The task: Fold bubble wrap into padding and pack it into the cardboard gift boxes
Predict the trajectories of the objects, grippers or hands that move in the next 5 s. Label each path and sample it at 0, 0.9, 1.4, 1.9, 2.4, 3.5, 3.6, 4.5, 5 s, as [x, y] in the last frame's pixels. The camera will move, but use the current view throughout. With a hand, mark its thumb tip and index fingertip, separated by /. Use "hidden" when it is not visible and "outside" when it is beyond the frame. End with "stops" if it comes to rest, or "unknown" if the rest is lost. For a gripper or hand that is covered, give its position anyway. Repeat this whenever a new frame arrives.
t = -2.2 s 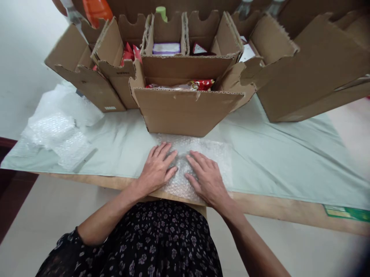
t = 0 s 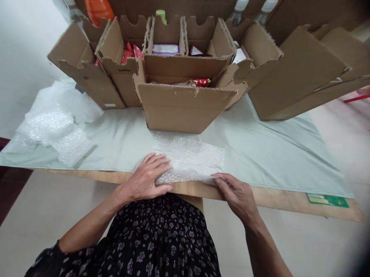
left hand: [169, 186]/[172, 168] [166, 159]/[168, 161] [166, 159]/[168, 159] stops
right hand: [216, 178]/[211, 177] [218, 168]/[215, 168] stops

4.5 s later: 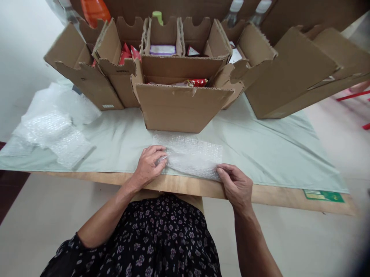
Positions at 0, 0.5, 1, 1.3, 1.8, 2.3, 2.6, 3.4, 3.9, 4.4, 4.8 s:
clear bubble wrap sheet: [190, 157] [188, 156] [187, 156] [188, 157] [193, 151] [200, 150] [191, 156] [190, 153] [194, 154] [194, 154] [197, 154]
left hand: [164, 158]/[168, 157] [164, 158]/[168, 157] [163, 159]/[167, 159] [161, 159]/[165, 160] [164, 141]/[161, 145] [165, 154]/[163, 147] [161, 156]/[158, 160] [159, 144]/[156, 140] [187, 172]/[189, 153] [186, 174]/[190, 153] [183, 171]/[188, 154]
right hand: [218, 168]/[216, 166] [217, 168]/[215, 166] [220, 166]/[217, 165] [225, 167]/[223, 167] [218, 167]/[227, 145] [235, 160]/[235, 159] [226, 167]/[225, 169] [222, 157]/[224, 157] [226, 156]/[230, 154] [199, 166]/[198, 152] [225, 175]/[215, 165]

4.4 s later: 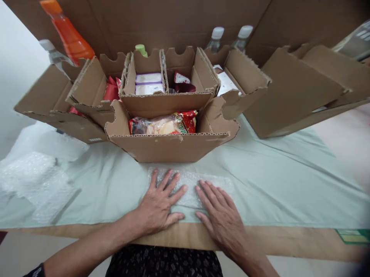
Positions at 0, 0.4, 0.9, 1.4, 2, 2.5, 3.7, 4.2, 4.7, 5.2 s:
clear bubble wrap sheet: [190, 189] [194, 188] [191, 196] [190, 190] [183, 217] [203, 219] [208, 205] [206, 205] [204, 205] [202, 197]
left hand: [183, 216]/[185, 186] [180, 211]/[183, 188] [164, 206]/[169, 196] [152, 197]/[166, 193] [149, 199]/[156, 197] [187, 184]/[197, 180] [186, 215]/[192, 197] [188, 221]/[191, 221] [191, 223]/[196, 217] [190, 203]/[190, 188]
right hand: [197, 205]/[194, 186] [230, 216]/[215, 204] [234, 228]/[224, 223] [228, 214]/[217, 208] [227, 273]/outside outside [205, 245]/[207, 230] [215, 236]/[211, 227] [211, 225]/[203, 218] [208, 211]/[201, 202]

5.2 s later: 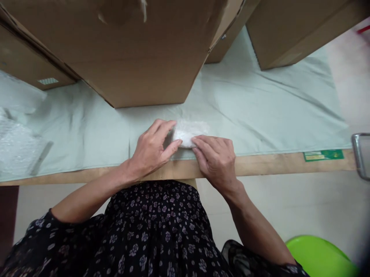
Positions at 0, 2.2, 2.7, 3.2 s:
clear bubble wrap sheet: [190, 134] hidden [177, 62] [183, 24]
wide cardboard gift box with snack bag: [136, 40] [136, 40] [146, 42] outside
left hand: [177, 140]/[178, 127] [74, 79]/outside [118, 103]/[105, 81] [84, 104]/[43, 52]

